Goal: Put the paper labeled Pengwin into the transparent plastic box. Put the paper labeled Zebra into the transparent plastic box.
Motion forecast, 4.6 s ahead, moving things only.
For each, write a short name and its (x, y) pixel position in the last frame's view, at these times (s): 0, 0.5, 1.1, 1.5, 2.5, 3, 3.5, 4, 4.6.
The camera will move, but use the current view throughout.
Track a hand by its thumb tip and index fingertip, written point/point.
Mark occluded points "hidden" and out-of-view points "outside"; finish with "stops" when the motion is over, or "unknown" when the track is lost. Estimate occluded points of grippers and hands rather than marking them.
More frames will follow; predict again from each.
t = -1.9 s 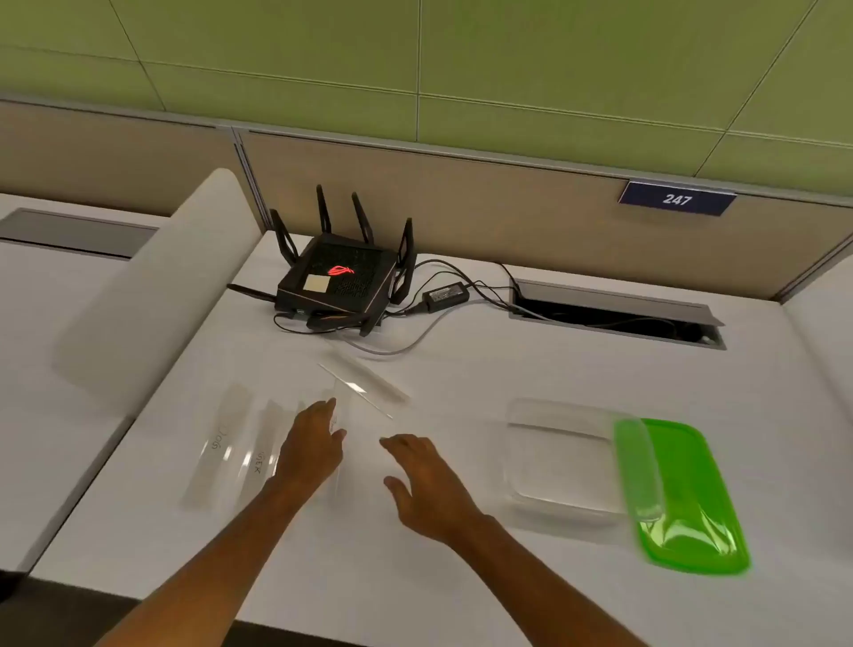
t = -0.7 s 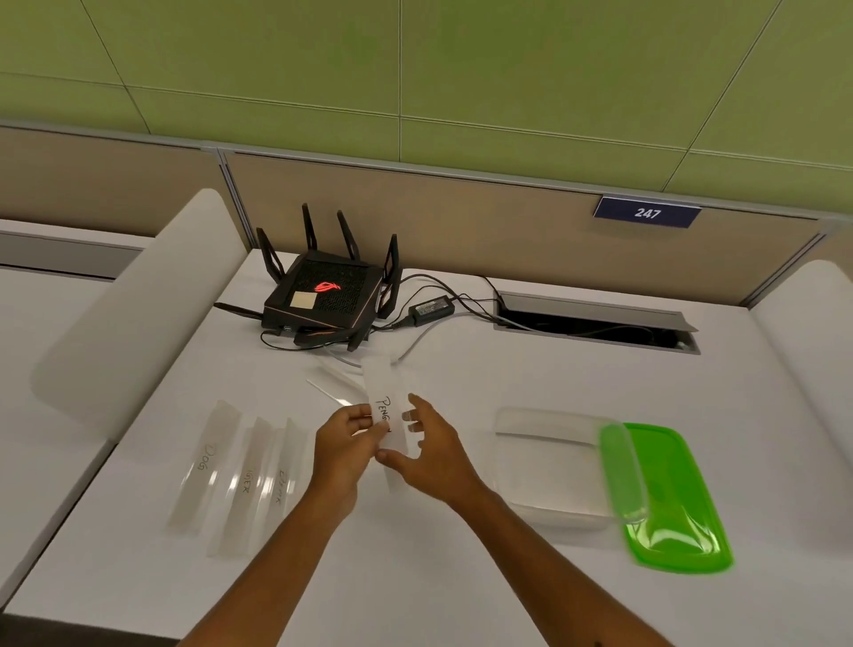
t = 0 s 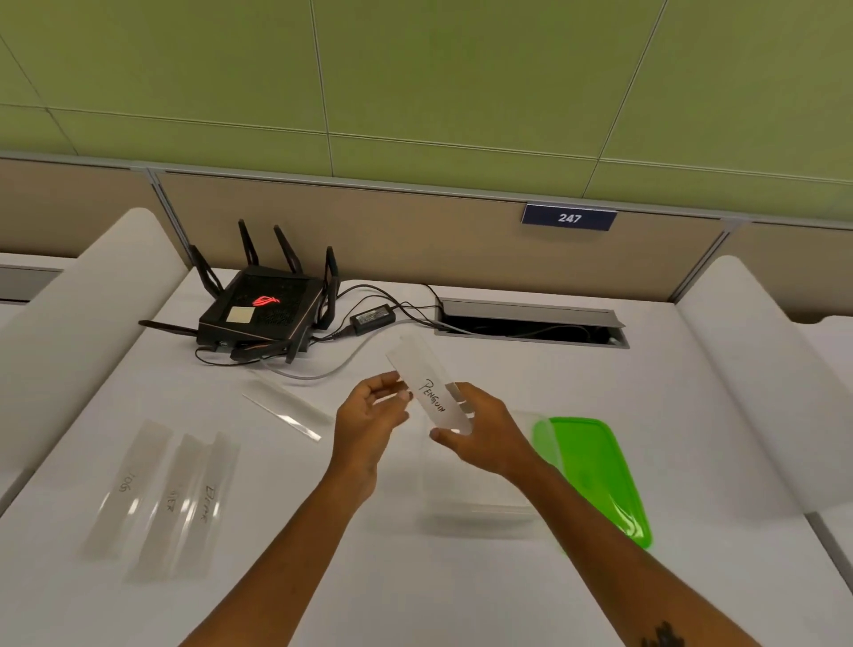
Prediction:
paper label marked Penguin: (431, 390) (478, 440) (479, 456) (478, 459) (471, 457) stops
paper label marked Zebra: (287, 407) (287, 407) (287, 407) (287, 407) (287, 407) (294, 405) (307, 419) (386, 395) (479, 400)
left hand: (407, 392)/(397, 378) (453, 426)/(440, 404) (484, 451)/(466, 445) (484, 455)/(461, 448) (321, 399)/(313, 411) (305, 391)/(301, 404) (317, 424)/(313, 418) (399, 414)/(389, 399) (460, 394)/(446, 381)
right hand: (428, 432)/(443, 387) (503, 460)/(492, 417) (511, 461)/(495, 437) (507, 462)/(493, 436) (474, 442)/(475, 422) (465, 444)/(467, 424) (426, 420)/(428, 398) (392, 438)/(401, 378) (496, 436)/(493, 389)

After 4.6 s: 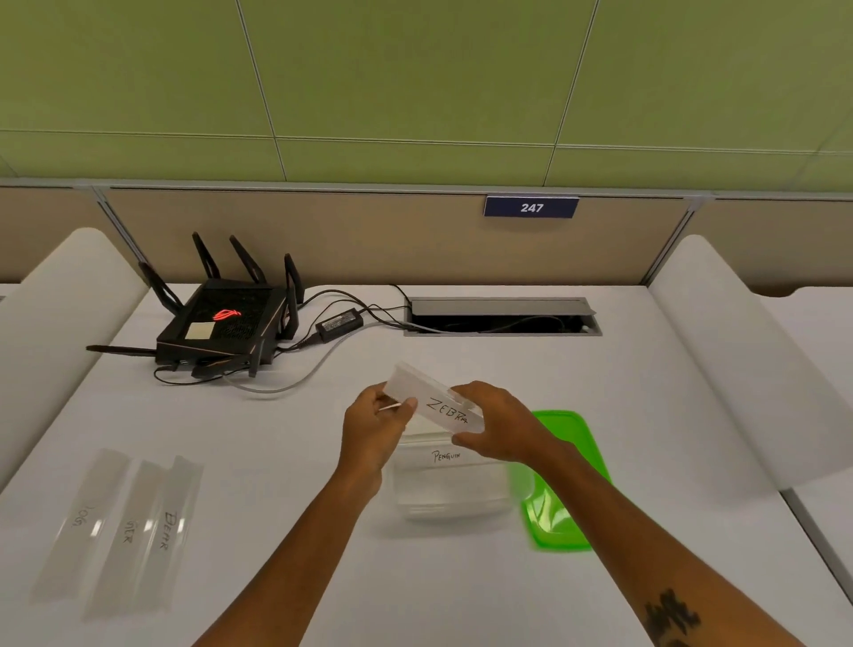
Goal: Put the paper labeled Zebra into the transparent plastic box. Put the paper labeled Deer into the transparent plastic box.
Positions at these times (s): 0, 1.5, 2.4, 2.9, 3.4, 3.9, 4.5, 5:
paper label marked Zebra: (437, 403) (446, 448) (430, 451) stops
paper label marked Deer (looks like Bear): (169, 531) (169, 531) (169, 531) (169, 531) (170, 513) (231, 457) (350, 402) (422, 429)
left hand: (411, 400)/(398, 387) (426, 450)/(413, 448) (284, 431)/(275, 416) (174, 507)/(155, 484) (158, 515)/(161, 502) (218, 458)/(212, 445) (336, 406)/(330, 393) (359, 441)/(361, 427)
right hand: (453, 439)/(449, 390) (474, 450)/(456, 430) (316, 445)/(318, 421) (178, 550)/(198, 510) (150, 568)/(173, 528) (215, 485)/(249, 435) (332, 422)/(352, 378) (435, 458)/(428, 410)

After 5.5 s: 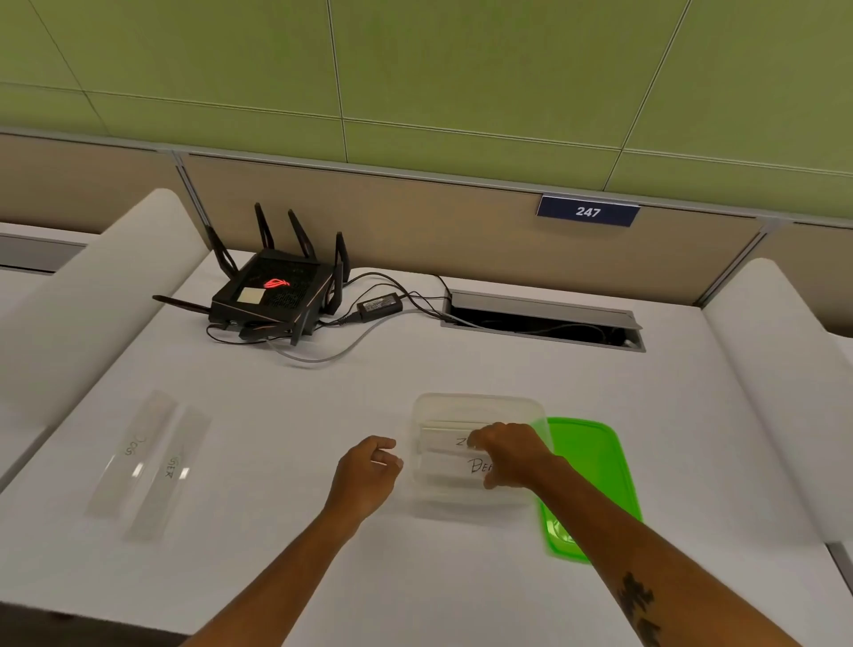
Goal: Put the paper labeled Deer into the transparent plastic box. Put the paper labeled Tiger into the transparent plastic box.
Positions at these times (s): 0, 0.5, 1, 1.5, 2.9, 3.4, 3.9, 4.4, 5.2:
paper label marked Deer (looks like Bear): (473, 466) (469, 480) stops
paper label marked Tiger: (171, 472) (171, 472) (171, 472) (171, 472) (187, 425) (275, 403) (357, 383) (445, 408) (466, 466)
left hand: (397, 458)/(396, 444) (402, 464)/(404, 450) (390, 463)/(396, 454) (323, 455)/(329, 448) (184, 439)/(191, 429) (267, 395)/(259, 386) (338, 368)/(332, 357) (399, 387)/(402, 375) (437, 456)/(428, 451)
right hand: (485, 483)/(470, 442) (482, 476)/(466, 461) (482, 478)/(473, 466) (453, 449)/(461, 442) (248, 464)/(265, 430) (264, 428)/(294, 389) (340, 394)/(362, 366) (454, 433)/(454, 394) (485, 486)/(476, 447)

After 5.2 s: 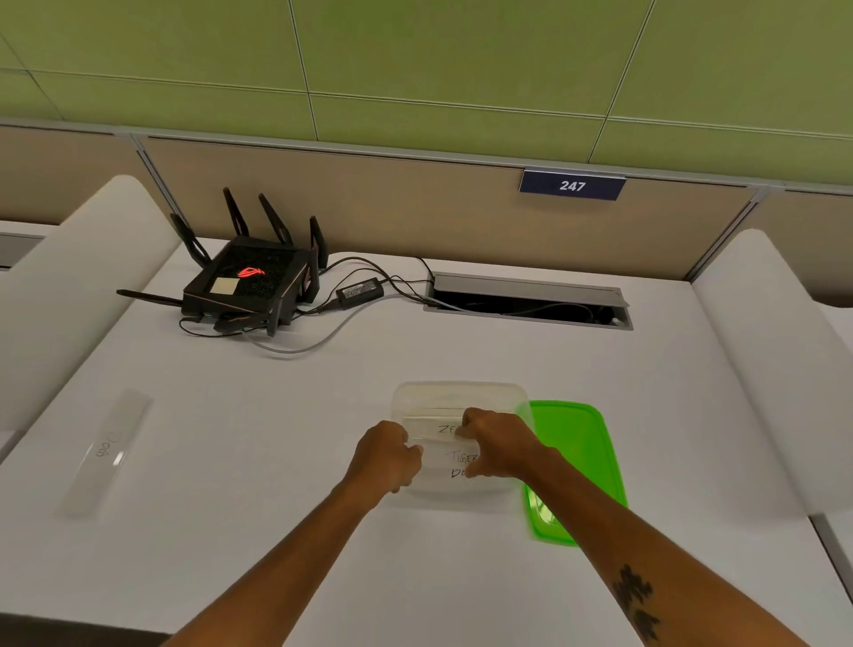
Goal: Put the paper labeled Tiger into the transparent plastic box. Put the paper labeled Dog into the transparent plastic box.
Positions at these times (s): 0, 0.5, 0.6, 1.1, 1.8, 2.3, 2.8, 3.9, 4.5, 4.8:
paper label marked Tiger: (446, 455) (448, 467) (447, 467) (446, 470) (457, 471) stops
paper label marked Dog: (105, 452) (105, 452) (105, 452) (105, 452) (105, 452) (105, 439) (113, 442) (284, 377) (386, 363) (422, 374)
left hand: (415, 446)/(407, 441) (416, 462)/(416, 461) (416, 464)/(417, 462) (418, 458)/(410, 461) (215, 424)/(207, 405) (101, 455)/(83, 442) (90, 463)/(85, 455) (277, 408)/(271, 398) (385, 394)/(382, 383) (404, 382)/(397, 369)
right hand: (466, 474)/(457, 434) (457, 468)/(458, 442) (456, 468)/(457, 441) (457, 469)/(454, 436) (272, 434)/(275, 409) (137, 497)/(147, 463) (102, 512)/(118, 479) (265, 419)/(297, 366) (377, 399)/(394, 361) (426, 418)/(434, 371)

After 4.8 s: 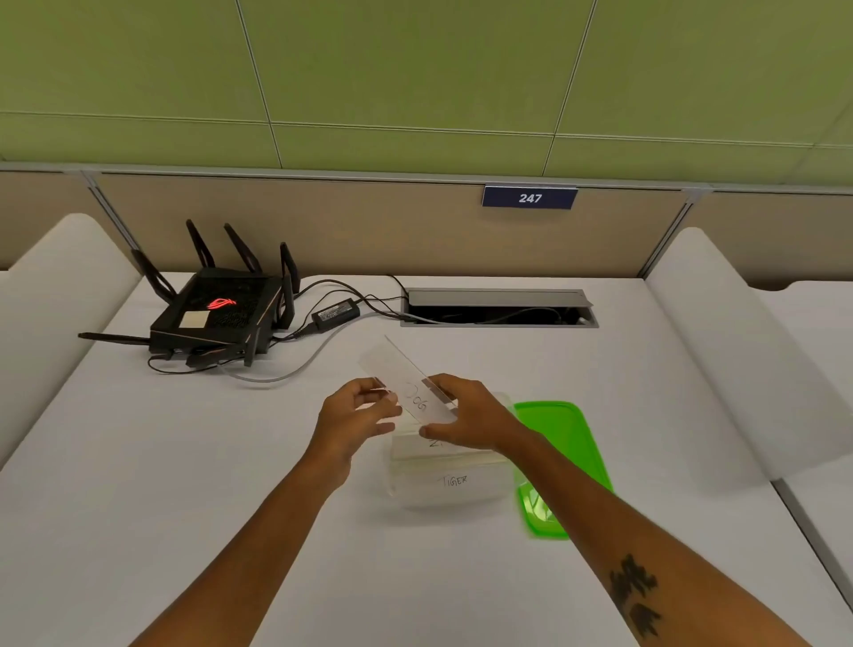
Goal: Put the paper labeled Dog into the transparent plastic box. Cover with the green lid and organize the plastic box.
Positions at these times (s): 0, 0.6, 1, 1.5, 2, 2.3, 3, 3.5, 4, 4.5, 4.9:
paper label marked Dog: (411, 388) (447, 448) (449, 464) (451, 472) (454, 471) (462, 474) stops
green plastic lid: (561, 466) (561, 466) (561, 466) (561, 466) (561, 466) (561, 466) (561, 466) (568, 466) (613, 415) (530, 372) (472, 409)
left hand: (395, 397)/(386, 386) (405, 431)/(400, 412) (416, 450)/(410, 433) (432, 456)/(418, 441) (438, 462)/(422, 441) (454, 467)/(447, 435) (470, 523)/(461, 468) (471, 520)/(460, 463) (492, 456)/(489, 417) (457, 398)/(437, 354) (419, 428)/(407, 410)
right hand: (419, 431)/(422, 384) (480, 467)/(458, 425) (479, 478)/(456, 438) (476, 477)/(454, 448) (477, 481)/(456, 442) (475, 436)/(476, 416) (544, 537)/(544, 509) (566, 543)/(567, 539) (674, 434)/(667, 422) (647, 342)/(637, 335) (546, 368)/(545, 361)

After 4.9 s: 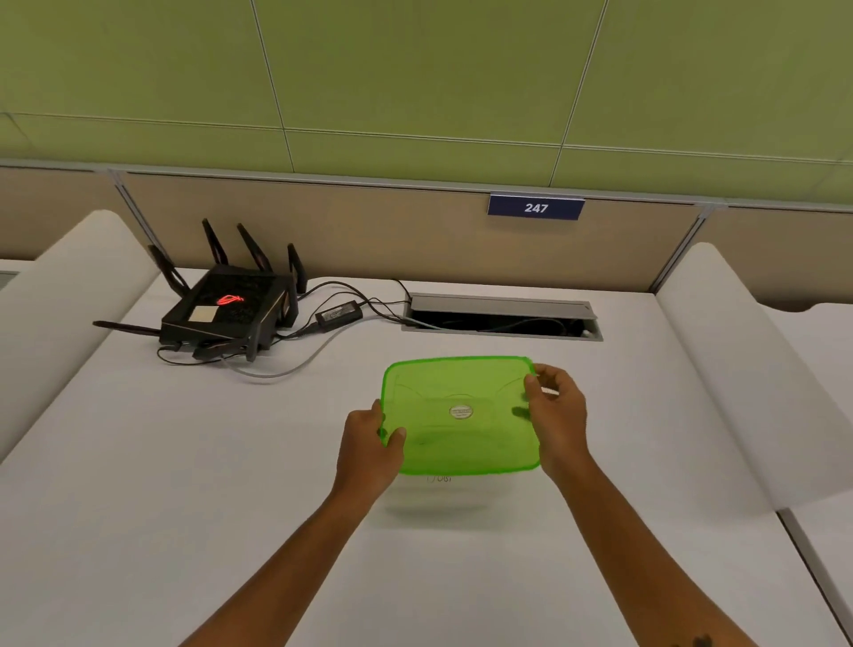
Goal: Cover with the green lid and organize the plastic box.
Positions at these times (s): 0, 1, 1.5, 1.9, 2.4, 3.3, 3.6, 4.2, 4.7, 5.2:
green plastic lid: (461, 415) (444, 444) (444, 444) (442, 446) (441, 448) (440, 447) (440, 447) (439, 447) (437, 419) (439, 348)
transparent plastic box: (444, 476) (444, 476) (444, 476) (444, 476) (444, 476) (439, 461) (440, 462) (439, 460) (437, 431) (438, 357)
left hand: (401, 429)/(392, 411) (389, 453)/(372, 440) (375, 430)/(382, 433) (379, 408)/(381, 413) (380, 414)/(372, 414) (383, 483)/(372, 479) (383, 480)/(374, 477) (380, 480)/(371, 477) (380, 449)/(372, 443) (388, 365)/(382, 364)
right hand: (534, 377)/(533, 370) (494, 415)/(503, 410) (496, 409)/(502, 407) (501, 405)/(500, 420) (496, 414)/(496, 421) (499, 481)/(507, 484) (499, 480)/(509, 481) (498, 479)/(507, 481) (494, 447)/(506, 452) (487, 372)/(498, 376)

